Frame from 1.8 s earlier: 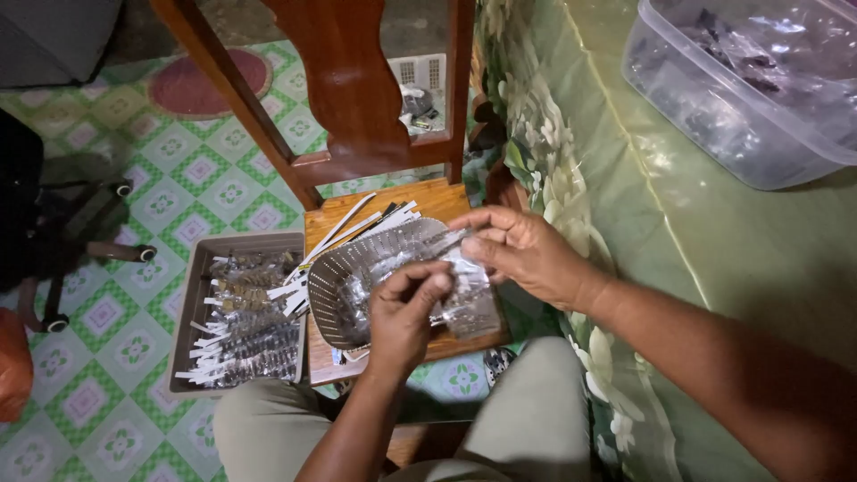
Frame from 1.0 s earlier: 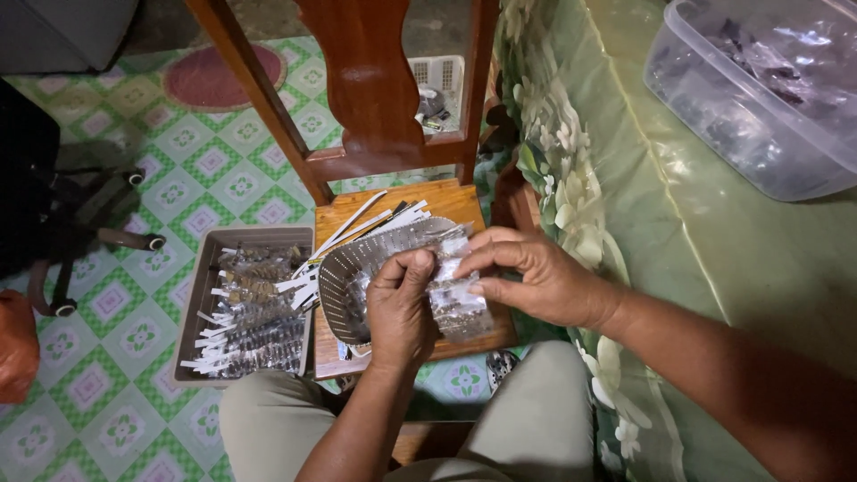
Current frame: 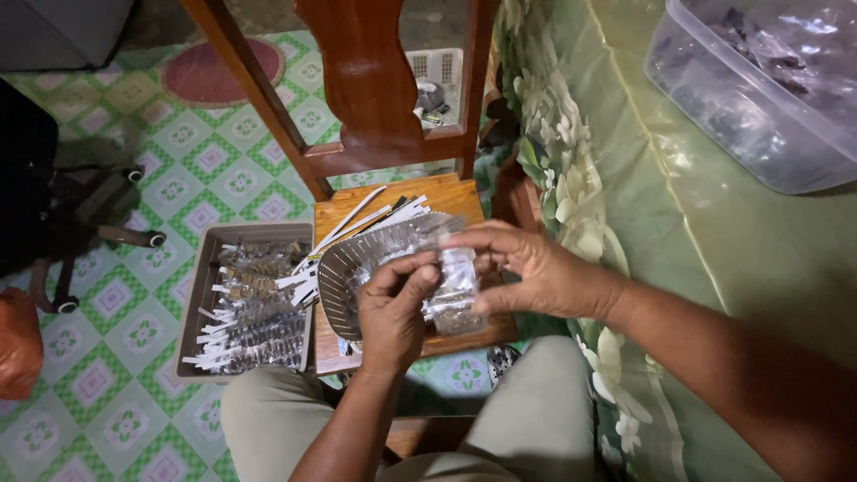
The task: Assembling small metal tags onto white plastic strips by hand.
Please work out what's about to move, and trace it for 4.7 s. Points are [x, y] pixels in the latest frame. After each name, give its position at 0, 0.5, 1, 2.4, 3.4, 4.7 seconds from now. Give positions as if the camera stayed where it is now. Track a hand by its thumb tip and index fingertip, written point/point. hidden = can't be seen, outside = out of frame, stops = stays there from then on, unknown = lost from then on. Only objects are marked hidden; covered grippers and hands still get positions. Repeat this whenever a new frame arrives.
white strip with attached clear packets: [454, 288] [452, 287] [473, 277] [458, 291] [493, 296] [479, 287]
left hand: [435, 266]/[430, 251] [424, 259]/[423, 249] [449, 310]/[414, 243] [428, 263]/[425, 248] [471, 302]/[468, 281] [477, 328]/[443, 243]
right hand: [469, 310]/[443, 238] [470, 297]/[447, 272] [476, 252]/[473, 246] [469, 289]/[453, 274] [477, 250]/[472, 247] [470, 259]/[463, 252]

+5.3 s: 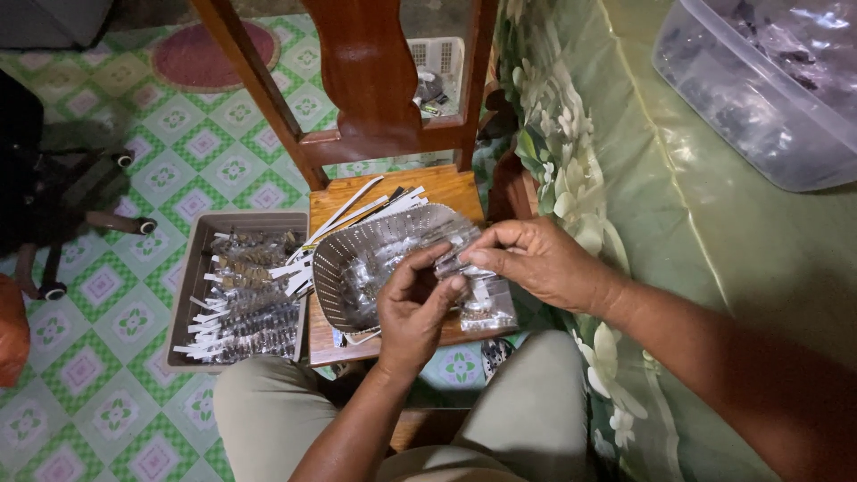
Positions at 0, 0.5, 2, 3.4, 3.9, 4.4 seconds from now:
white strip with attached clear packets: [482, 288] [457, 287] [489, 276] [487, 234] stops
left hand: [458, 280]/[440, 243] [440, 261]/[426, 239] [511, 363]/[517, 352] [383, 266]/[389, 265] [396, 271]/[395, 266] [395, 288]/[394, 279]
right hand: [468, 254]/[461, 249] [471, 332]/[440, 240] [493, 239]/[477, 224] [495, 217]/[493, 199] [499, 209]/[495, 192] [499, 211]/[493, 193]

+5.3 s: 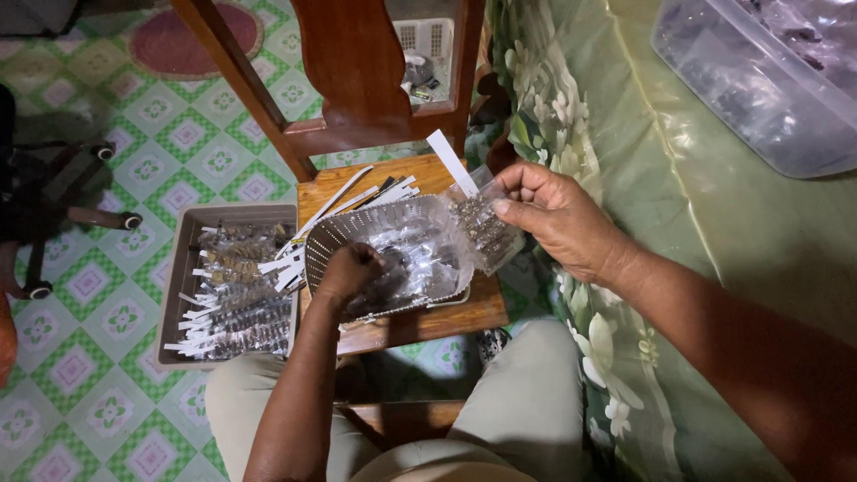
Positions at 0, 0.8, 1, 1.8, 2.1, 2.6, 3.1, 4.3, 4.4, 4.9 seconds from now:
white strip with attached clear packets: [483, 225] [478, 229] [476, 236] [459, 249] [458, 249] [459, 250] [459, 259] [471, 272] stops
small clear packet: [386, 265] [395, 267] [425, 254] [456, 284] [441, 275] [438, 272] [457, 250] [458, 258] [460, 260] [465, 266]
left hand: [386, 265]/[382, 263] [371, 237]/[373, 230] [389, 243]/[399, 239] [433, 268]/[449, 259] [421, 269]/[420, 248] [408, 289]/[417, 288] [435, 248]/[431, 243] [440, 233]/[435, 239] [444, 235]/[439, 241] [451, 244]/[448, 250]
right hand: [491, 203]/[487, 186] [496, 207]/[468, 183] [498, 227]/[467, 226] [462, 273]/[457, 268] [466, 262]/[465, 264] [481, 254]/[460, 255] [475, 258]/[453, 212] [472, 258]/[460, 236] [472, 258]/[461, 235] [465, 259]/[465, 250]

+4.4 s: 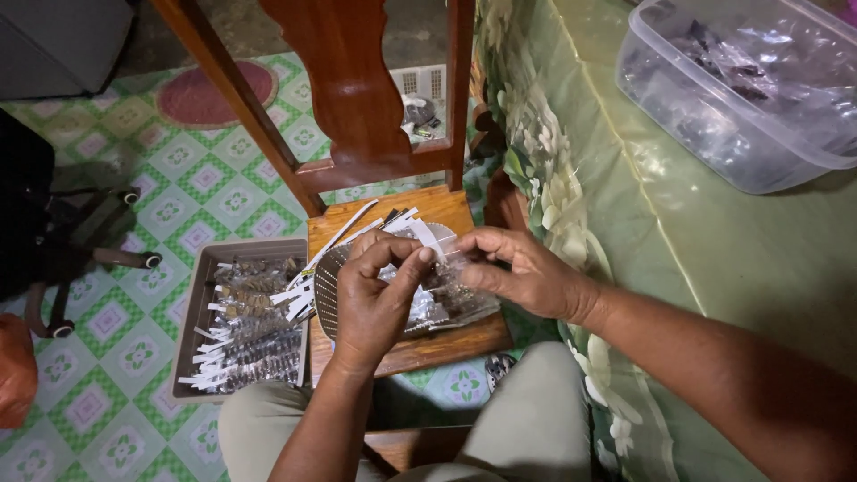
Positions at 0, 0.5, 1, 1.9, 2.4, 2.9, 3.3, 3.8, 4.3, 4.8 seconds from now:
white strip with attached clear packets: [458, 285] [463, 289] [468, 294] [466, 284] [465, 284] [470, 279] [470, 272] [471, 275] [468, 279] [460, 284]
small metal stapler: hidden hidden hidden hidden hidden hidden [340, 359] [312, 328] [269, 278] [351, 271]
left hand: [432, 252]/[428, 257] [438, 259]/[436, 265] [439, 266]/[433, 275] [447, 265]/[435, 277] [444, 263]/[440, 270] [431, 257]/[433, 255] [275, 307]/[272, 308] [325, 322]/[323, 327] [260, 282]/[246, 264] [335, 288]/[317, 246]
right hand: [457, 271]/[448, 252] [453, 273]/[453, 266] [461, 268]/[451, 261] [461, 268]/[457, 258] [463, 263]/[457, 256] [465, 260]/[459, 252] [466, 248]/[461, 238] [467, 258]/[467, 256] [468, 264]/[467, 261] [463, 273]/[462, 267]

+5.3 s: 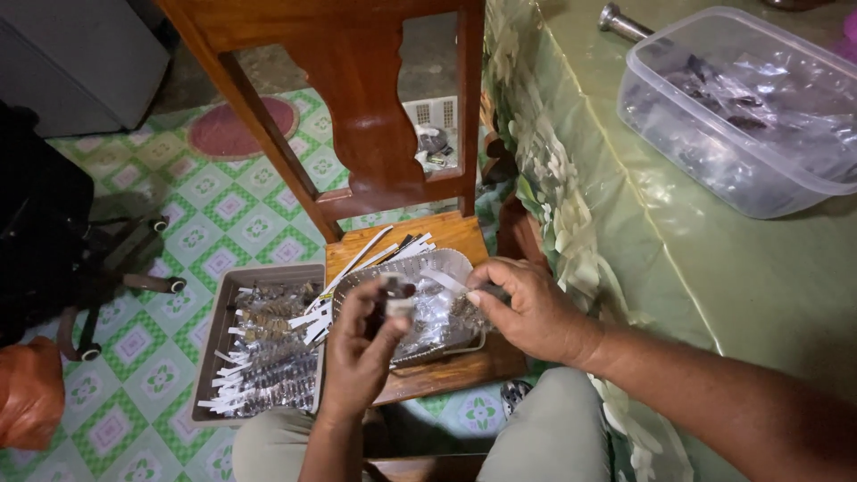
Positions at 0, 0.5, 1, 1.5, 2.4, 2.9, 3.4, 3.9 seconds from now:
white strip with attached clear packets: [467, 307] [462, 310] [463, 316] [461, 318] [477, 336] [475, 315] [478, 305] [481, 305]
small metal stapler: [392, 300] [406, 305] [420, 306] [420, 309] [432, 322] [390, 305] [325, 351] hidden
left hand: [403, 318]/[393, 286] [432, 327]/[418, 286] [439, 328]/[425, 293] [443, 329]/[426, 298] [447, 335]/[432, 324] [408, 315]/[398, 292] [338, 351]/[335, 360] [331, 354]/[325, 358]
right hand: [474, 294]/[472, 290] [468, 304]/[464, 293] [463, 312]/[461, 307] [464, 314]/[460, 308] [454, 340]/[447, 309] [470, 310]/[455, 274] [473, 290]/[468, 277] [474, 289]/[472, 279]

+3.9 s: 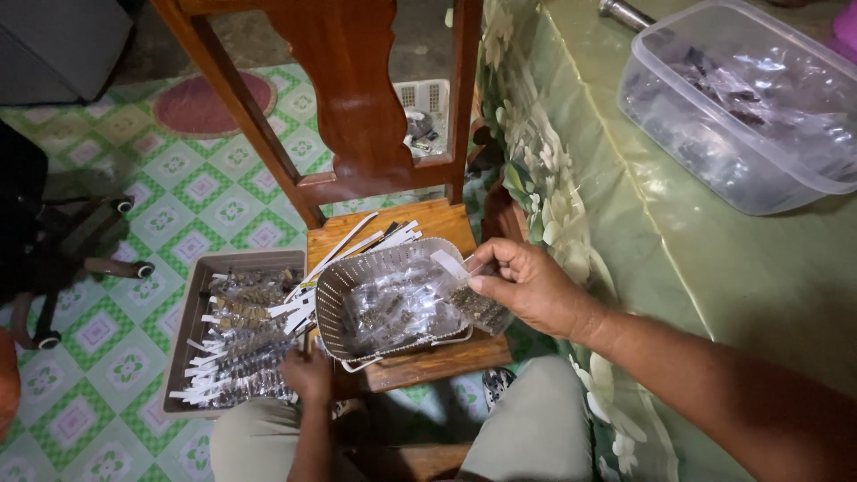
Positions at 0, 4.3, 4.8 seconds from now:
white strip with attached clear packets: [477, 300] [234, 340] [234, 340]
left hand: [313, 345]/[307, 349] [290, 304]/[292, 297] [336, 307]/[331, 293]
right hand: [470, 284]/[468, 273] [705, 387]/[670, 350] [565, 379]/[546, 351]

